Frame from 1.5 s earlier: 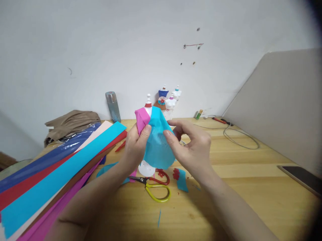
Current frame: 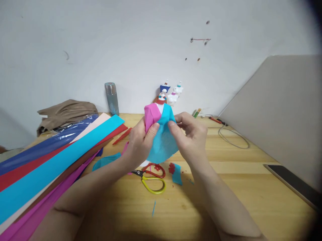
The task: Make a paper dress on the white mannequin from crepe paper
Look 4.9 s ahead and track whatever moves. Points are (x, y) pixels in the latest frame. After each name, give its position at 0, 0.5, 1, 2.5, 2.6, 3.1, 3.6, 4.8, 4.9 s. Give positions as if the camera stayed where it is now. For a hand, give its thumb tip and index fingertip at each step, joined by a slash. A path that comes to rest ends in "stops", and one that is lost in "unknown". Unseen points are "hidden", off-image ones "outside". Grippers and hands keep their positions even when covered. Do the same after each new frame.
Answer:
white mannequin draped in pink and blue crepe paper: (158, 129) (159, 128) (160, 130) (155, 128) (155, 128) (153, 128) (150, 127) (153, 130) (153, 130)
left hand: (157, 122)/(156, 127) (158, 123)/(157, 129) (159, 125)/(158, 130) (155, 121)/(155, 126) (154, 121)/(155, 125) (154, 118)/(154, 125) (151, 117)/(152, 123) (154, 118)/(155, 124) (155, 119)/(154, 125)
right hand: (169, 122)/(172, 129) (166, 122)/(171, 130) (168, 121)/(171, 130) (162, 126)/(160, 124) (162, 126)/(159, 124) (162, 127)/(159, 125) (157, 133)/(152, 121) (164, 125)/(160, 125) (163, 126)/(158, 124)

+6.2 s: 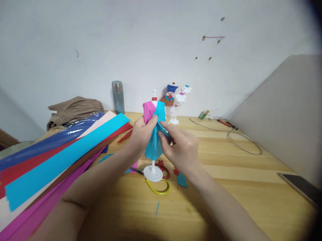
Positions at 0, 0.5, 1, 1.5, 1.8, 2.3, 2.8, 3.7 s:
white mannequin draped in pink and blue crepe paper: (154, 128) (154, 128) (149, 124) (151, 124) (152, 125) (158, 126) (166, 129) (168, 131)
left hand: (161, 114)/(157, 121) (163, 115)/(158, 120) (155, 109)/(151, 117) (155, 111)/(152, 118) unknown
right hand: (162, 130)/(158, 125) (160, 133)/(158, 126) (161, 132)/(160, 137) (155, 144)/(149, 142) (154, 147)/(144, 148) (181, 120)/(179, 117) (174, 122)/(173, 108) (179, 120)/(180, 123)

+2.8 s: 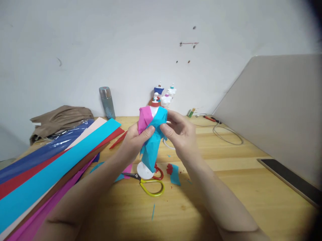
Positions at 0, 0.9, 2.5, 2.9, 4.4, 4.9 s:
left hand: (158, 124)/(158, 126) (159, 126)/(157, 130) (156, 127)/(155, 128) (156, 126)/(155, 129) (156, 124)/(155, 130) (142, 118)/(143, 118)
right hand: (158, 124)/(157, 112) (163, 122)/(164, 125) (152, 126)/(154, 121) (151, 128)/(153, 121) (150, 129)/(155, 119) (158, 125)/(159, 115)

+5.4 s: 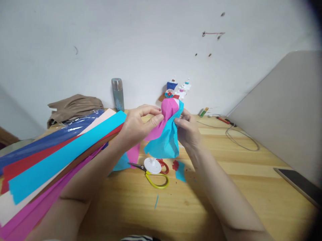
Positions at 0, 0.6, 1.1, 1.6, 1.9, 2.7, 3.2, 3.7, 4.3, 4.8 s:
white mannequin draped in pink and blue crepe paper: (167, 126) (167, 126) (168, 127) (167, 127) (167, 126) (167, 125) (165, 126) (165, 127) (163, 128) (161, 130)
left hand: (163, 116)/(162, 119) (161, 117)/(160, 116) (162, 121)/(165, 123) (161, 121)/(160, 127) (163, 117)/(158, 129) (164, 120)/(160, 128) (162, 123)/(158, 123) (172, 124)/(156, 123) (172, 125)/(161, 117) unknown
right hand: (172, 119)/(171, 109) (174, 120)/(172, 110) (171, 120)/(174, 117) (171, 121)/(169, 109) (172, 120)/(171, 110) (168, 120)/(171, 110) (167, 120)/(170, 111) (166, 120)/(169, 110) (164, 122)/(165, 112) (162, 124)/(163, 113)

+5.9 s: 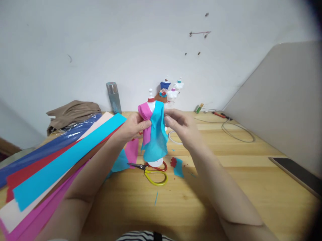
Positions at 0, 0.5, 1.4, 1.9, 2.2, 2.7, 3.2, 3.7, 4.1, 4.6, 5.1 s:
white mannequin draped in pink and blue crepe paper: (153, 128) (154, 126) (155, 131) (143, 123) (140, 119) (143, 121) (150, 124) (152, 124) stops
left hand: (155, 122)/(155, 118) (158, 120)/(155, 120) (163, 124)/(159, 122) (147, 109)/(143, 113) unknown
right hand: (162, 116)/(159, 117) (155, 119)/(165, 121) (152, 124)/(162, 125) (155, 125)/(159, 129) (153, 129)/(158, 135) (150, 129)/(154, 122) (157, 123)/(157, 122) (162, 118)/(163, 109) (162, 115)/(163, 119) (162, 114)/(166, 121) (156, 114)/(165, 123)

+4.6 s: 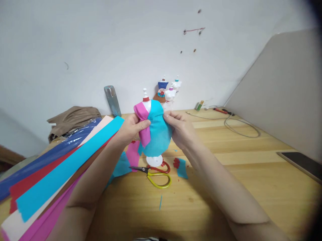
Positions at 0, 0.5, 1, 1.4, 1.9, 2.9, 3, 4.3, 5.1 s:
left hand: (152, 121)/(152, 118) (154, 124)/(151, 123) (155, 127)/(154, 120) (148, 116)/(153, 113) (150, 119)/(157, 119) (156, 125)/(157, 120) (156, 125)/(156, 121) (155, 122)/(156, 120) (154, 122)/(155, 119)
right hand: (159, 115)/(165, 122) (154, 116)/(164, 124) (156, 121)/(162, 122) (155, 120)/(164, 125) (161, 115)/(163, 114) (160, 112)/(167, 119) (160, 111)/(168, 119) (158, 117)/(165, 122) (159, 115)/(166, 124)

